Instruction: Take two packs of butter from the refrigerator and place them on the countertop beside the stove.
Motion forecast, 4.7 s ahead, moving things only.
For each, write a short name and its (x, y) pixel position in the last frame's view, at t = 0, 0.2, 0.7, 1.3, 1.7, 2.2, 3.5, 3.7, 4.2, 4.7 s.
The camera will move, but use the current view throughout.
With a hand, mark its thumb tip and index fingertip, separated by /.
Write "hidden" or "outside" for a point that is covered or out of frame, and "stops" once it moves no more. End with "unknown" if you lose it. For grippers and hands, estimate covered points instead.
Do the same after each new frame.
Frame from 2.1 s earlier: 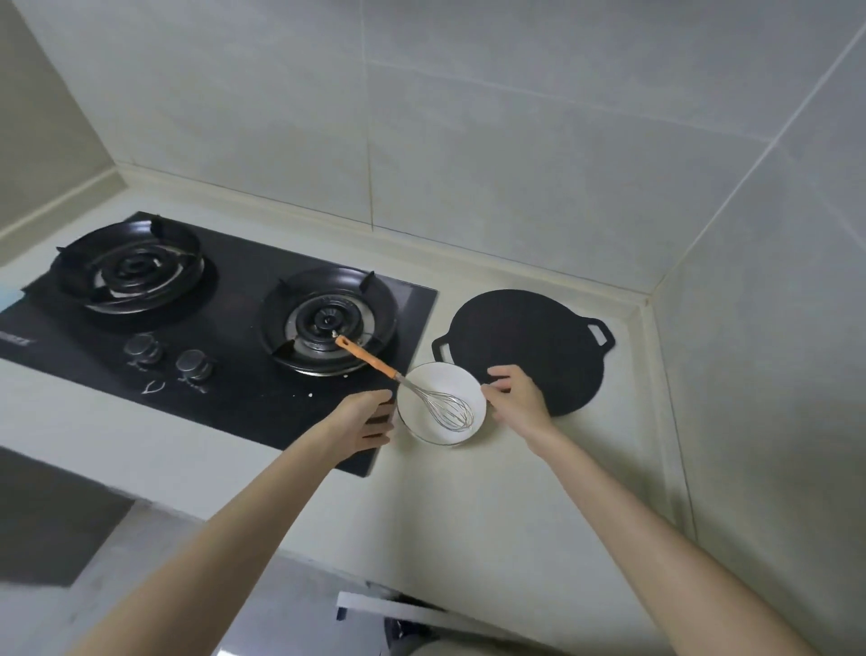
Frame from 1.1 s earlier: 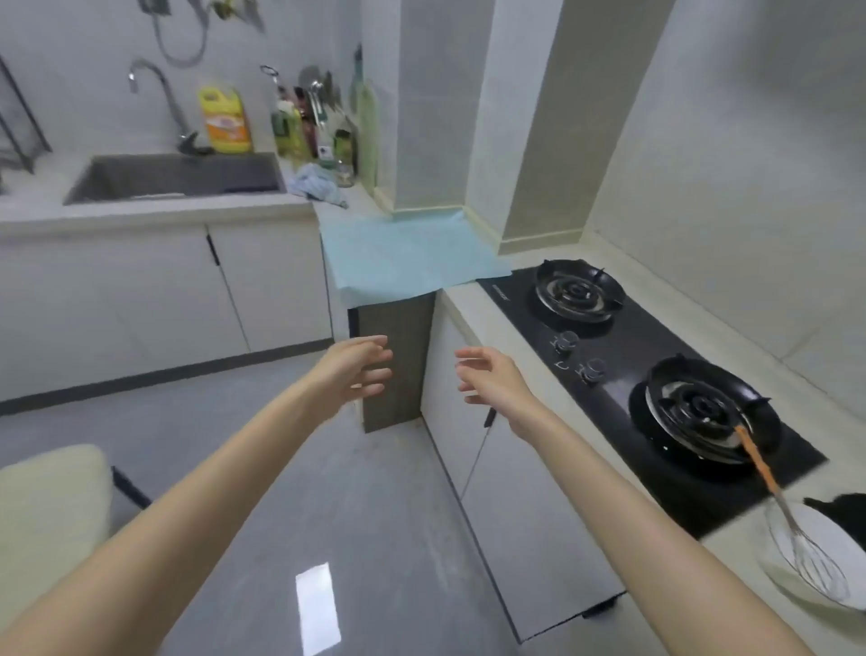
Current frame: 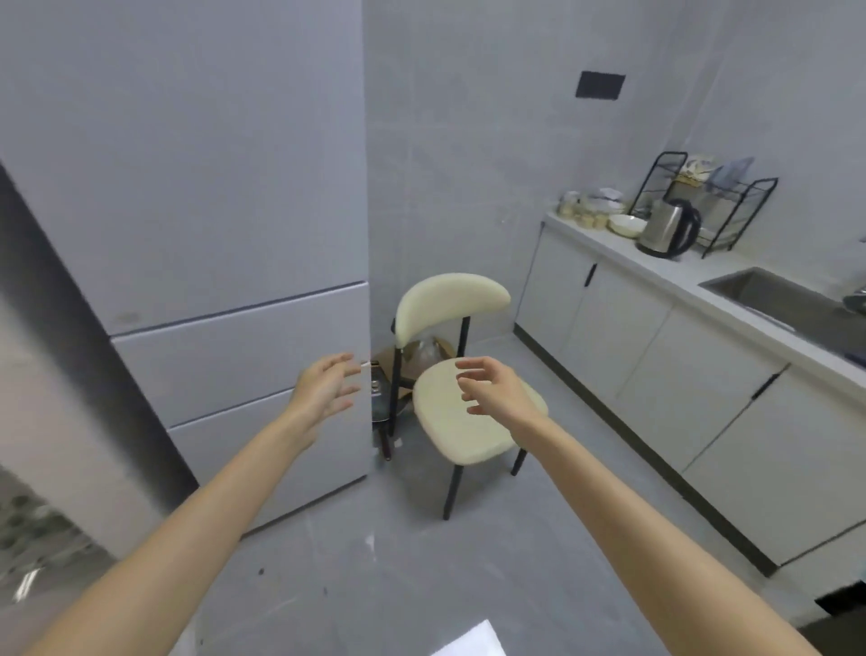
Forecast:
white upper refrigerator door: (203, 149) (203, 149) (203, 149) (197, 125) (193, 132) (247, 177) (454, 81) stops
small blue and gold butter pack: hidden hidden hidden hidden hidden hidden (456, 241) (456, 241) (464, 235) (483, 209)
left hand: (350, 364)/(354, 354) (258, 351)/(259, 341) (122, 285)/(61, 294) (99, 276)/(76, 273) (108, 307)/(79, 309) (231, 397)/(179, 359) (428, 204)/(440, 186) (423, 150)/(436, 123) (435, 219)/(452, 200) (429, 256)/(438, 249)
right hand: (462, 381)/(457, 366) (375, 358)/(369, 345) (224, 292)/(215, 279) (193, 292)/(185, 255) (208, 319)/(195, 288) (310, 388)/(297, 348) (539, 263)/(536, 231) (488, 194)/(471, 174) (462, 254)/(464, 247) (477, 225)/(480, 211)

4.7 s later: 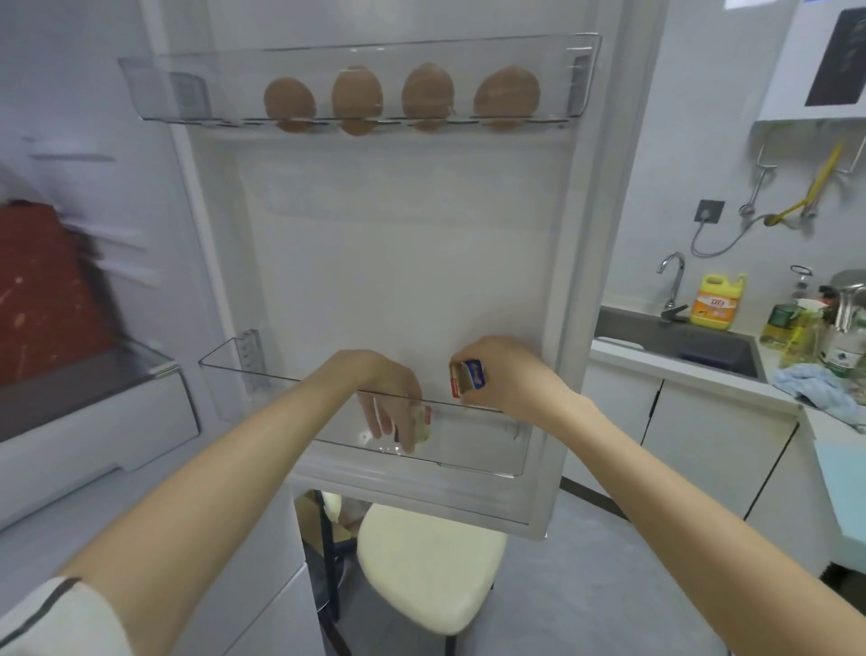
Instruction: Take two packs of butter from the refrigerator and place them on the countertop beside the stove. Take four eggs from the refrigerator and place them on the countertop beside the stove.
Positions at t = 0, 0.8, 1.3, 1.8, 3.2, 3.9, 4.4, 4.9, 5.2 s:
small blue and gold butter pack: (414, 423) (586, 352) outside hidden hidden hidden hidden hidden hidden
small blue and gold butter pack: (468, 377) (685, 376) outside hidden hidden hidden hidden hidden hidden
left hand: (413, 451)/(413, 431) (606, 341)/(605, 324) outside unknown
right hand: (463, 395)/(455, 375) (659, 399)/(682, 339) outside unknown

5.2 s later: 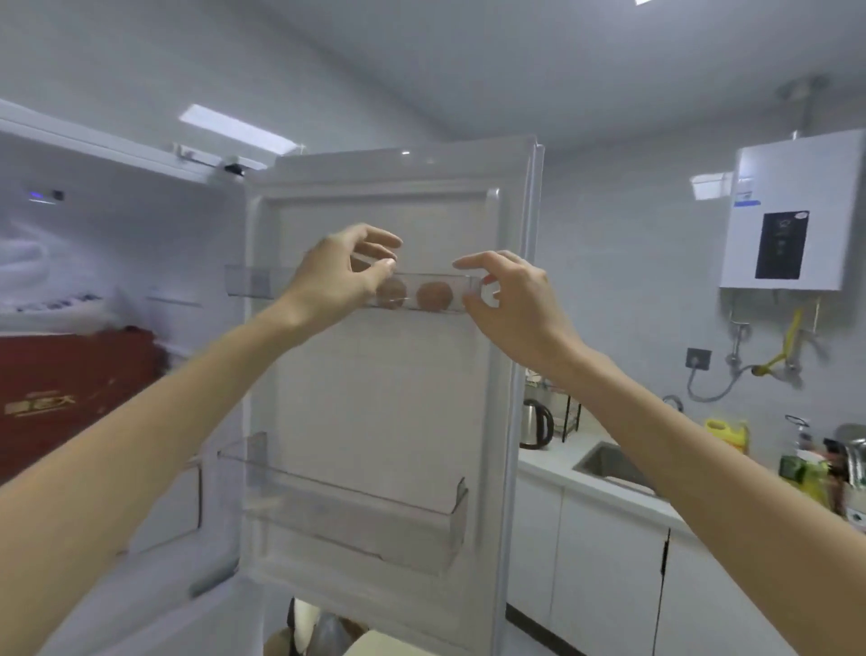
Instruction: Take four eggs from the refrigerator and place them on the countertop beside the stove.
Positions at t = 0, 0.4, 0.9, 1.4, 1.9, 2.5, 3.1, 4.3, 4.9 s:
brown egg: (434, 296) (434, 296) (435, 290) (459, 227) (692, 296) hidden hidden hidden hidden
brown egg: (391, 292) (391, 292) (392, 288) (414, 228) (632, 278) hidden hidden hidden hidden
left hand: (393, 261)/(403, 244) (393, 261)/(402, 256) (387, 297)/(404, 291) (416, 249)/(428, 220) (640, 311)/(649, 260) unknown
right hand: (466, 293)/(453, 264) (422, 270)/(415, 265) (420, 300)/(425, 296) (444, 242)/(452, 213) (660, 311)/(691, 269) unknown

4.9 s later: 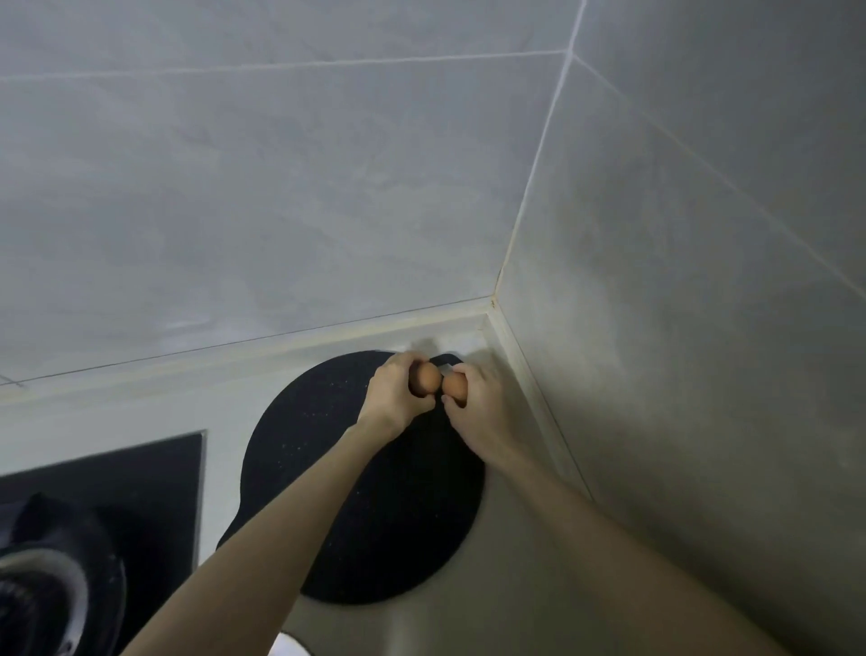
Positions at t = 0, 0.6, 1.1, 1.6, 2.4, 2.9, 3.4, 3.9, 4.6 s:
brown egg: (456, 387) (449, 404) (413, 544) (363, 595) (398, 423) (398, 402) (402, 414) stops
brown egg: (425, 377) (412, 388) (389, 392) (366, 396) stops
left hand: (430, 401)/(426, 360) (425, 413)/(411, 354) (211, 479)/(206, 410) outside (183, 572)/(182, 496) (228, 495)/(233, 442) (161, 568)/(167, 495) unknown
right hand: (444, 397)/(449, 376) (446, 411)/(451, 369) (345, 430)/(333, 389) (357, 586)/(336, 541) (389, 438)/(395, 402) (386, 417)/(392, 381) (371, 391)/(376, 360) unknown

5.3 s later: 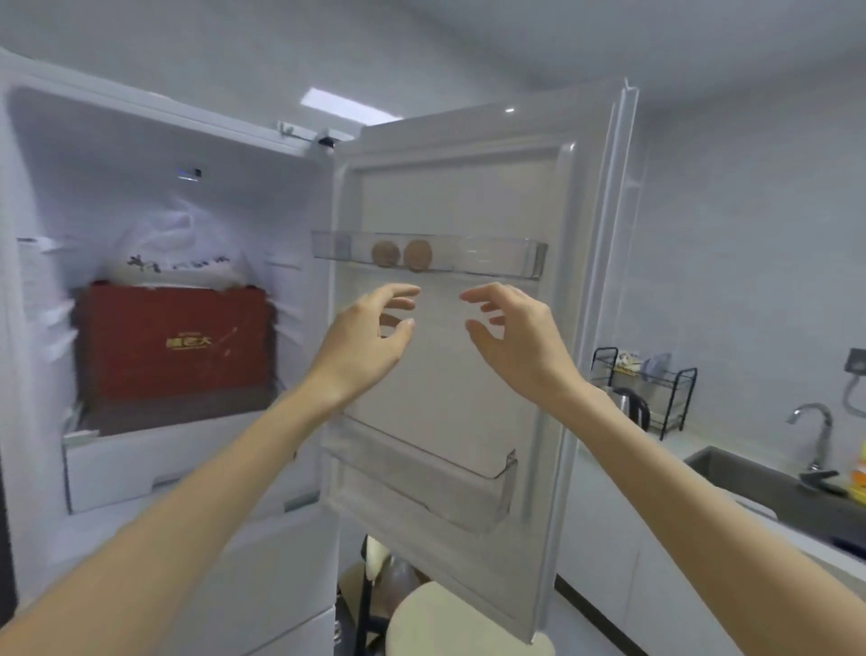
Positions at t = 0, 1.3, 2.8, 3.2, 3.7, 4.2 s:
brown egg: (418, 254) (436, 226) hidden hidden hidden hidden
brown egg: (386, 253) (408, 230) hidden hidden hidden hidden
left hand: (411, 317)/(419, 286) (413, 238)/(418, 224) unknown
right hand: (470, 323)/(461, 297) (428, 230)/(433, 229) unknown

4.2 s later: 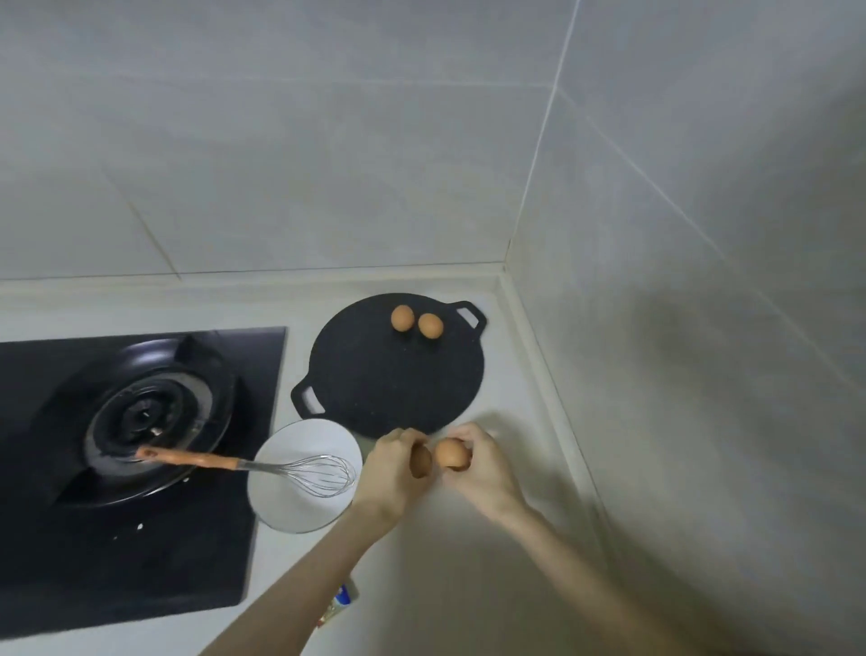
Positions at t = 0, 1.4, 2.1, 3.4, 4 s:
brown egg: (452, 453) (439, 486) hidden hidden hidden
brown egg: (419, 460) (404, 483) hidden hidden hidden
left hand: (429, 469)/(427, 440) (269, 450)/(262, 404) unknown
right hand: (447, 473)/(443, 445) (347, 423)/(325, 400) unknown

